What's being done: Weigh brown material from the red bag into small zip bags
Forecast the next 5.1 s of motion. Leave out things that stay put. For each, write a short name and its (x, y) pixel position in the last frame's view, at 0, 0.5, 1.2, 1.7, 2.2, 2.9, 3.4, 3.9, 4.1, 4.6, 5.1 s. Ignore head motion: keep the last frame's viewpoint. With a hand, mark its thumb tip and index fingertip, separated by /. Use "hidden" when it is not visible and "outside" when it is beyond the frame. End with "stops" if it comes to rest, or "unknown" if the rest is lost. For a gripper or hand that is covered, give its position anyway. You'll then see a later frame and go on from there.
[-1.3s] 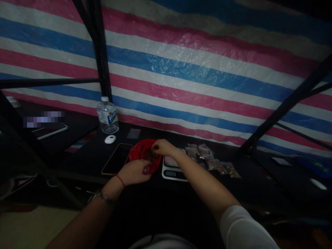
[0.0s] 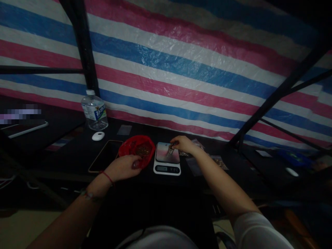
small zip bag of brown material: (136, 164) (137, 164) (137, 162) (138, 163) (143, 162) (149, 158) (165, 149) (166, 148) (166, 149) (161, 147) (153, 150)
small clear glass cup: (170, 151) (170, 151) (170, 151) (170, 151) (170, 151) (172, 146) (175, 142) (175, 145) (175, 145) (171, 141) (170, 149)
left hand: (140, 169)/(142, 163) (140, 168)/(142, 161) (140, 166)/(143, 156) (142, 166)/(145, 157) (148, 165)/(152, 156) (158, 150)/(154, 144) (172, 151)/(169, 144) (173, 152)/(171, 144) (173, 152)/(170, 145) (168, 148)/(164, 141) (161, 149)/(157, 141)
right hand: (172, 147)/(170, 144) (172, 143)/(169, 140) (165, 130)/(163, 129) (162, 136)/(159, 136) (171, 128)/(168, 127) (171, 149)/(171, 144) (173, 147)/(172, 140) (174, 152)/(171, 142) (174, 151)/(170, 144) (171, 147)/(166, 134) (170, 153)/(169, 144)

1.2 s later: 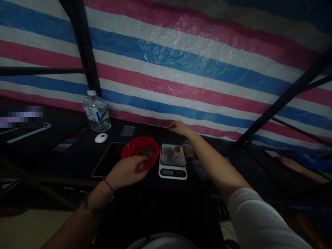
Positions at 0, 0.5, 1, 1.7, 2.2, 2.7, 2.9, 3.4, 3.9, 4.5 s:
small zip bag of brown material: (142, 167) (142, 167) (148, 167) (155, 162) (171, 152) (172, 151) (172, 152) (166, 150) (159, 154) (165, 191)
small clear glass cup: (176, 151) (176, 151) (176, 151) (178, 149) (181, 145) (181, 148) (181, 149) (178, 145) (175, 151) (176, 154)
left hand: (145, 171)/(148, 160) (147, 171)/(150, 161) (154, 170)/(157, 160) (164, 154)/(159, 147) (178, 155)/(174, 147) (179, 155)/(177, 147) (180, 156)/(176, 148) (175, 152)/(170, 143) (168, 153)/(163, 144) (174, 179)/(184, 171)
right hand: (170, 131)/(168, 130) (166, 137)/(164, 137) (176, 130)/(173, 129) (177, 151)/(177, 146) (179, 150)/(178, 142) (180, 155)/(177, 144) (180, 155)/(176, 147) (177, 151)/(172, 137) (175, 155)/(174, 146) (180, 180)/(178, 179)

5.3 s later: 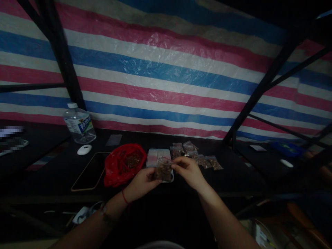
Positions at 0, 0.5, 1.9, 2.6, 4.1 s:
small zip bag of brown material: (163, 171) (164, 174) (159, 175) (164, 175) (203, 170)
left hand: (162, 182)/(165, 175) (158, 170)/(157, 170) (158, 175)/(158, 177) (156, 172)/(156, 175) unknown
right hand: (171, 165)/(171, 162) (168, 167)/(168, 168) (161, 175)/(160, 175) (169, 168)/(170, 171) (139, 152)/(136, 152)

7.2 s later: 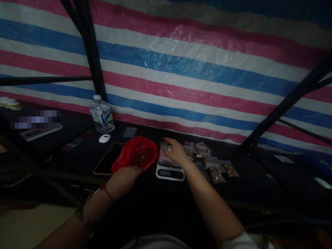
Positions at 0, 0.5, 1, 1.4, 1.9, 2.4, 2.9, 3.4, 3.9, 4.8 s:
small clear glass cup: (168, 147) (173, 153) (173, 153) (173, 153) (173, 153) (173, 153) (173, 153) (173, 153) (173, 153) (170, 149)
empty clear zip bag: (202, 171) (199, 170) (196, 170) (186, 195) (171, 173) (170, 174) (172, 174) (168, 174) (165, 184) (108, 159)
left hand: (135, 176)/(145, 175) (141, 169)/(146, 168) (167, 171)/(171, 172) (178, 196)/(179, 199) (167, 170)/(166, 176) (167, 171)/(163, 179) (168, 176)/(164, 184) (169, 175)/(163, 185) (167, 191)/(172, 175) (109, 162)/(110, 160)
right hand: (165, 149)/(163, 140) (185, 153)/(186, 147) (198, 173)/(194, 174) (183, 183)/(177, 185) (164, 180)/(163, 171) (167, 182)/(166, 169) (174, 172)/(169, 173) (171, 178)/(166, 179) (167, 183)/(167, 191) (168, 152)/(166, 143)

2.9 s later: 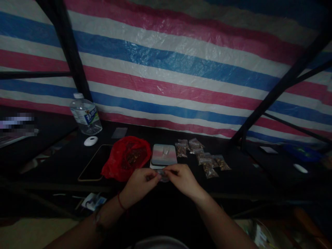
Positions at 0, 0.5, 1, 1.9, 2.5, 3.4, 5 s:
small clear glass cup: (165, 152) (165, 152) (165, 152) (163, 148) (153, 150) (138, 154) (132, 156)
red plastic bag: (127, 158) (127, 158) (127, 158) (127, 158) (133, 153) (133, 158) hidden
empty clear zip bag: (163, 175) (159, 176) (156, 186) (92, 164) (117, 161) (121, 156) hidden
left hand: (160, 176)/(157, 185) (161, 175)/(156, 186) (160, 192)/(164, 175) (96, 167)/(97, 164) (121, 164)/(120, 158) (124, 159)/(127, 156) unknown
right hand: (167, 172)/(161, 173) (164, 178)/(159, 179) (159, 184)/(159, 192) (161, 151)/(158, 142) (144, 148)/(141, 148) (141, 153)/(136, 154) (133, 162)/(130, 155)

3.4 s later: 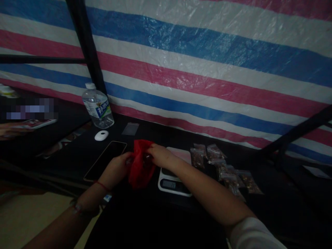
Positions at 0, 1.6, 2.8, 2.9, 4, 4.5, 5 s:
small clear glass cup: (148, 157) (141, 159) (145, 149) (145, 149) (144, 156) (142, 157) (147, 160)
red plastic bag: (142, 163) hidden (127, 156) (128, 155) (141, 151) (138, 153) (139, 161)
right hand: (151, 157)/(146, 156) (142, 166)/(139, 158) (149, 152)/(147, 148) (150, 150)/(147, 148) (148, 158)/(142, 157) (144, 165)/(139, 160) (153, 161)/(147, 160)

